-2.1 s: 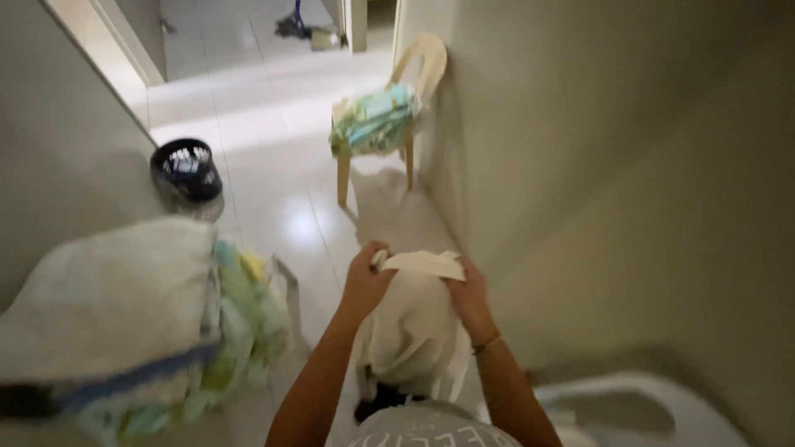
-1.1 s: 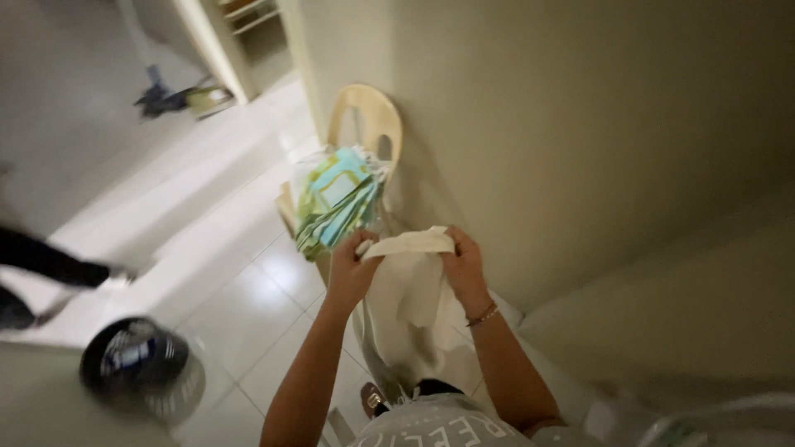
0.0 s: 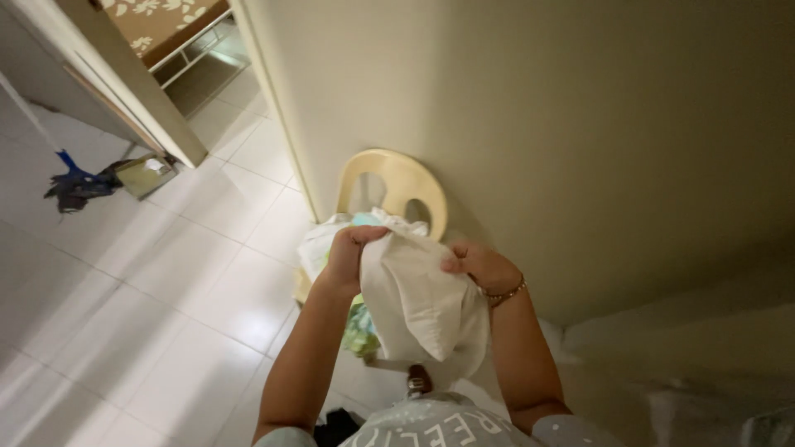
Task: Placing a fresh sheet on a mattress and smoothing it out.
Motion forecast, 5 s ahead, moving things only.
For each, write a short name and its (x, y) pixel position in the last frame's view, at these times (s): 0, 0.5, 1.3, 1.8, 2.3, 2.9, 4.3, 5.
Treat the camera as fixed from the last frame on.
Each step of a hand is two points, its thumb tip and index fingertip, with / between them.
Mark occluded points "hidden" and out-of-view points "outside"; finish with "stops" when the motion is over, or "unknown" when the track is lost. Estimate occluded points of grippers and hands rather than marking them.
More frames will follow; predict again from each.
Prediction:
white bed sheet: (420, 298) (255, 278) (167, 155) (146, 106) (124, 28) outside outside outside
left hand: (382, 228)/(402, 233) (186, 198)/(223, 197) (113, 87)/(133, 82) (101, 43)/(119, 37) outside outside outside outside
right hand: (442, 266)/(434, 265) (304, 207)/(291, 207) (186, 103)/(185, 92) (174, 76)/(181, 80) (157, 15)/(163, 17) outside outside outside

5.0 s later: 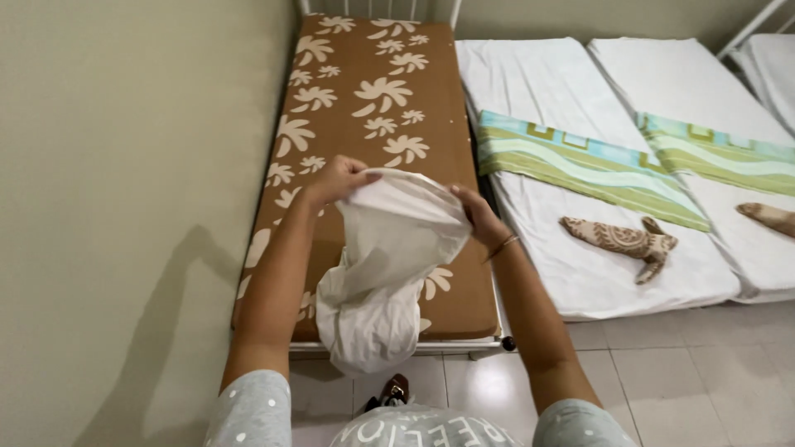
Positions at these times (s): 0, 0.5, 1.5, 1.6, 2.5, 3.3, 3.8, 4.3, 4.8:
white bed sheet: (385, 261) (394, 321) (515, 310) (516, 298) (475, 298) (506, 312) (491, 305) (446, 307) (459, 336)
left hand: (379, 182)/(374, 189) (398, 322)/(390, 310) (384, 222)/(377, 234) (359, 201)/(352, 210) (361, 217)/(352, 200) (431, 225)/(424, 224) (374, 281)/(374, 281) (295, 226)/(302, 217) (451, 249)/(428, 220)
right hand: (451, 195)/(445, 200) (469, 310)/(459, 306) (697, 221)/(705, 215) (709, 211)/(708, 200) (541, 204)/(549, 177) (619, 181)/(612, 176) (600, 187)/(607, 186) (574, 239)/(571, 241) (466, 234)/(446, 223)

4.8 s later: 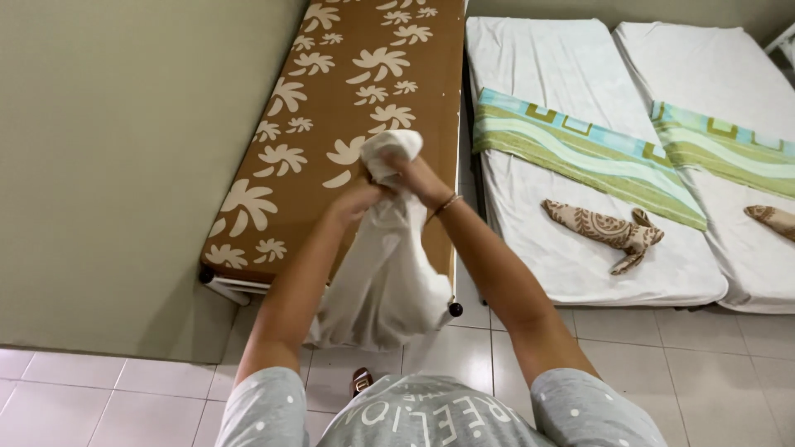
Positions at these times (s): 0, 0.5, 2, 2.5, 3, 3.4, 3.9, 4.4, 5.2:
white bed sheet: (385, 261) (368, 193) (338, 126) (334, 125) (332, 78) (331, 59) (330, 168) (346, 193) (383, 232)
left hand: (390, 182)/(375, 154) (331, 131)/(344, 129) (275, 152)/(279, 146) (264, 132)/(273, 123) (263, 85)/(277, 73) (262, 82)/(274, 72) (356, 168)/(357, 164) (321, 193)/(325, 175) (373, 201)/(349, 175)
right hand: (387, 155)/(378, 150) (350, 238)/(400, 207) outside (390, 78)/(354, 79) (380, 105)/(358, 113) (380, 77)/(371, 91) (353, 176)/(360, 142) (435, 219)/(434, 204) (537, 254)/(524, 253)

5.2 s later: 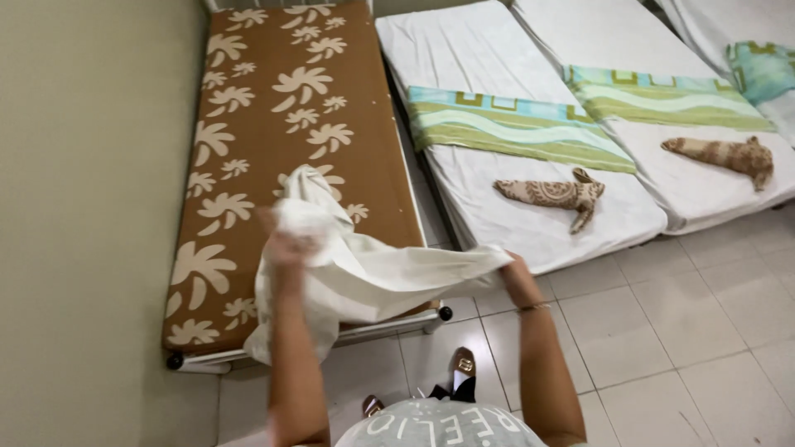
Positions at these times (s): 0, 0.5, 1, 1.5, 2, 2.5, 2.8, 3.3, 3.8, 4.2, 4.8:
white bed sheet: (342, 271) (394, 219) (388, 204) (376, 180) (403, 166) (429, 115) (438, 98) (427, 71) (392, 47) (396, 15) (386, 4)
left hand: (322, 243)/(290, 222) (426, 163)/(427, 166) (495, 183)/(485, 163) (447, 118)/(443, 129) (406, 100)/(407, 96) (446, 71)/(445, 84) (447, 55)/(436, 62) (404, 14)/(417, 24) (393, 21)/(388, 30) outside outside
right hand: (496, 249)/(483, 250) (572, 196)/(580, 183) (521, 158)/(513, 148) (518, 106)/(516, 105) (484, 126)/(481, 127) (486, 33)/(476, 40) (497, 13)/(485, 21) (466, 43)/(458, 54) outside/(415, 3) outside outside

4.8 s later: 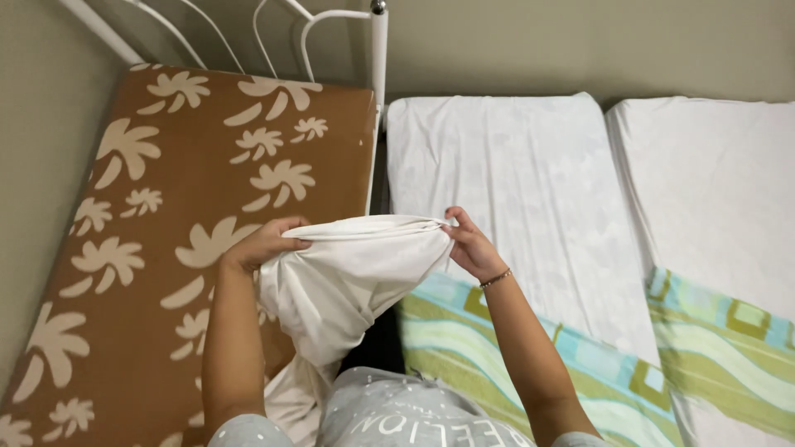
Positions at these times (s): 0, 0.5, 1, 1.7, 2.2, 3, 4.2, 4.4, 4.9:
white bed sheet: (338, 286) (318, 164) (323, 143) (330, 163) (323, 169) (291, 152) outside outside outside
left hand: (310, 246)/(316, 233) (291, 120)/(307, 116) (283, 93)/(286, 88) (320, 93)/(309, 86) (300, 116)/(292, 101) (356, 182)/(358, 184) (573, 366)/(573, 378) (566, 425)/(563, 436) outside
right hand: (445, 228)/(446, 215) (394, 119)/(384, 116) (386, 99)/(378, 98) (404, 134)/(398, 133) (399, 148)/(395, 150) (390, 137)/(388, 134) outside outside outside

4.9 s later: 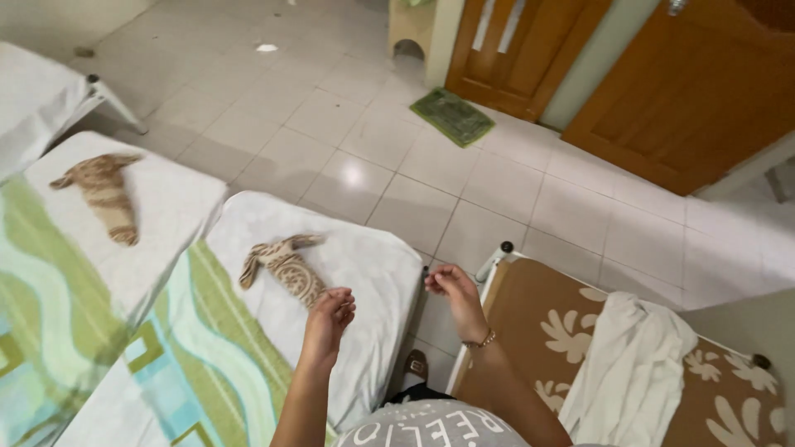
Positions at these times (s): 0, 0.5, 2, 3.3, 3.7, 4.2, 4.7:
left hand: (338, 295)/(344, 292) (453, 240)/(460, 241) (503, 97)/(509, 101) (748, 145)/(754, 153) outside (782, 159)/(786, 169) (772, 156)/(771, 165)
right hand: (440, 275)/(433, 274) (520, 259)/(512, 257) (562, 117)/(555, 119) (762, 201)/(759, 196) outside outside (783, 196)/(777, 191)

